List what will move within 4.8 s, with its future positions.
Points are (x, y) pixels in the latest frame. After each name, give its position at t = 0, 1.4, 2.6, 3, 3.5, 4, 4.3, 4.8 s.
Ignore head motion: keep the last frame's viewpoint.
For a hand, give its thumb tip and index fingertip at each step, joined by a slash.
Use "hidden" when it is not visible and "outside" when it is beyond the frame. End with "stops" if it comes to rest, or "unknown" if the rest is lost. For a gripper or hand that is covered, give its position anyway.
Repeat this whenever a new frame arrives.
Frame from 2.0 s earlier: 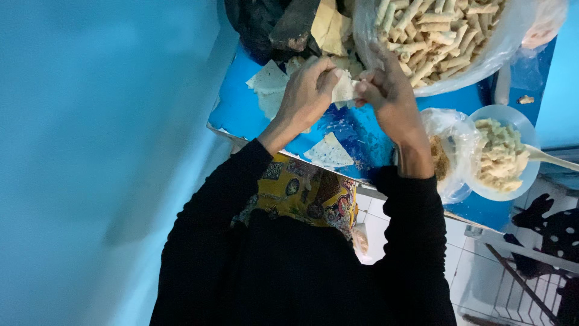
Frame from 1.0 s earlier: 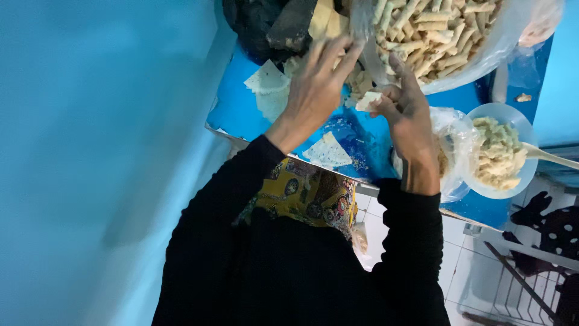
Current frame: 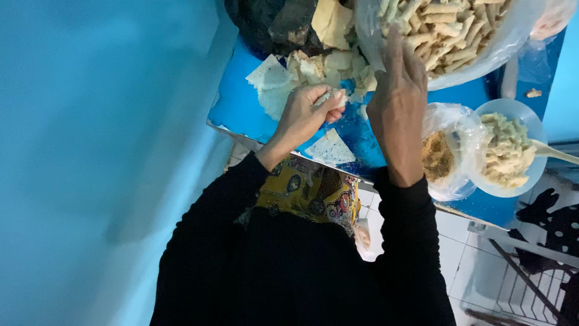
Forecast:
left hand: (340, 93)/(339, 107) (319, 172)/(322, 160) (314, 157)/(307, 151) (315, 157)/(309, 155) (318, 163)/(326, 155) (325, 161)/(331, 150) (326, 164)/(332, 152) (326, 151)/(325, 155)
right hand: (385, 74)/(400, 32) (411, 157)/(427, 128) (331, 156)/(344, 133) (357, 163)/(365, 136) (354, 161)/(363, 129) (341, 170)/(340, 135) (342, 154)/(341, 121) (339, 151)/(341, 117)

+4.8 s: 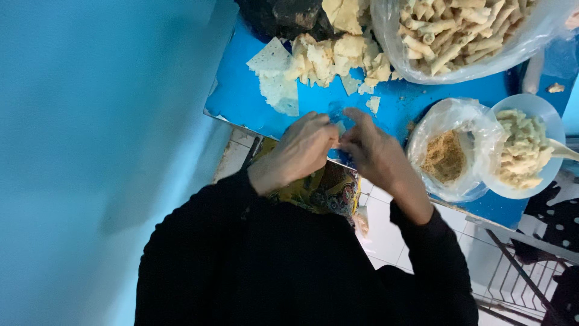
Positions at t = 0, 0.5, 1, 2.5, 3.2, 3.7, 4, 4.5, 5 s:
triangular pastry wrapper: (280, 93) (280, 93) (280, 93) (334, 125) (335, 145) stops
left hand: (330, 142)/(328, 146) (328, 149)/(333, 142) (326, 147)/(332, 138) (331, 144)/(330, 125) (313, 156)/(326, 147) (313, 156)/(320, 150) (314, 157)/(321, 152) (315, 156)/(325, 152) (315, 158)/(326, 152)
right hand: (343, 144)/(347, 108) (347, 149)/(350, 119) (349, 143)/(350, 114) (463, 86)/(501, 48) (452, 182)/(460, 162) (497, 209)/(497, 193) (512, 213)/(507, 185) (503, 202)/(515, 191) (506, 198)/(505, 186)

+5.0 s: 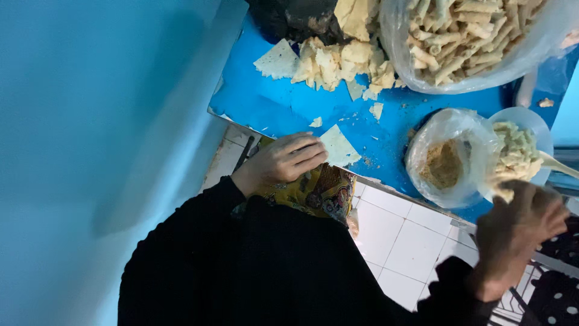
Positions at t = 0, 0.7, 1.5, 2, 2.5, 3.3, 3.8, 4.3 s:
small pale wrapper scrap: hidden hidden hidden hidden hidden hidden (348, 123) (330, 138)
left hand: (314, 160)/(325, 155) (315, 160)/(325, 154) (314, 159)/(327, 153) (317, 163)/(328, 156) (316, 162)/(329, 156) (314, 157)/(325, 149) (301, 113)/(311, 105) (316, 164)/(319, 156)
right hand: (495, 206)/(494, 194) (362, 138)/(351, 124) (347, 150)/(330, 125) (352, 144)/(339, 136) (372, 135)/(360, 118) (374, 53)/(380, 25) (358, 121)/(361, 82) (345, 145)/(342, 123)

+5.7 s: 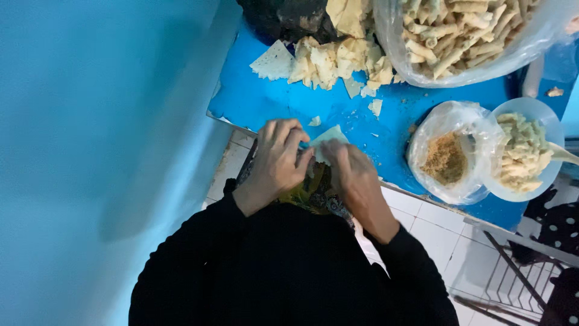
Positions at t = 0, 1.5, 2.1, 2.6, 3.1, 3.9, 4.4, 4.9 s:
triangular pastry wrapper: (327, 143) (337, 148) (334, 139) (335, 138) (338, 137) (332, 141) (335, 131) hidden
speckled triangular pastry wrapper: (273, 61) (273, 61) (273, 61) (273, 61) (273, 61) (273, 61) (273, 61) (282, 69)
left hand: (312, 151)/(305, 139) (309, 166)/(326, 152) (319, 152)/(325, 144) (322, 160)/(328, 150) (330, 141)/(335, 134) (321, 166)/(321, 147) (286, 104)/(284, 81) (282, 87)/(279, 78)
right hand: (333, 162)/(325, 147) (360, 159)/(371, 125) (339, 154)/(345, 117) (340, 159)/(348, 128) (344, 148)/(352, 114) (348, 169)/(349, 139) (359, 138)/(373, 99) (471, 68)/(518, 25)

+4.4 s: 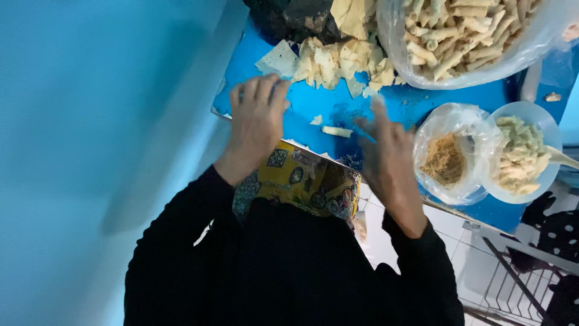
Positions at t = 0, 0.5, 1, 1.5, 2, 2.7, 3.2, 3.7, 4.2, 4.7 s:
speckled triangular pastry wrapper: (278, 60) (286, 69) (322, 131) (340, 138) (330, 110) (333, 129) (336, 131) (336, 124) (336, 148) (341, 134)
left hand: (289, 104)/(287, 81) (285, 87)/(282, 78) (322, 116)/(321, 117) (325, 150)/(332, 142) (317, 114)/(318, 112) (312, 133)/(320, 124) (325, 122)/(321, 123) (341, 115)/(338, 109) (343, 135)/(339, 131) (324, 143)/(330, 137)
right hand: (360, 139)/(375, 100) (470, 70)/(517, 28) (336, 124)/(363, 67) (478, 189)/(497, 167) (493, 219)/(507, 202) (499, 218)/(497, 205) (379, 168)/(415, 147) (332, 134)/(373, 90) (343, 144)/(368, 103) (372, 146)/(367, 122)

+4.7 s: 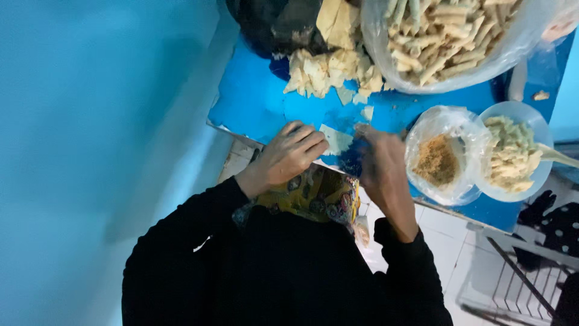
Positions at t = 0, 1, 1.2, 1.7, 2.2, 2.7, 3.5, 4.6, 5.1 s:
browned wrapper scrap: hidden hidden hidden hidden (354, 99) (343, 119) hidden hidden hidden
cream wrapper piece: hidden hidden hidden hidden hidden hidden (343, 74) (317, 86) (324, 107)
left hand: (320, 149)/(325, 144) (317, 174)/(321, 158) (303, 105)/(299, 96) (287, 71)/(285, 67) (337, 98)/(340, 87) (332, 126)/(333, 127) (323, 79)/(327, 57) (309, 77)/(310, 76) (319, 101)/(322, 94)
right hand: (367, 151)/(360, 127) (375, 126)/(363, 116) (369, 85)/(366, 73) (360, 49)/(365, 8) (365, 92)/(373, 61) (348, 119)/(362, 91) (365, 73)/(377, 43) (333, 93)/(338, 60) (332, 108)/(366, 51)

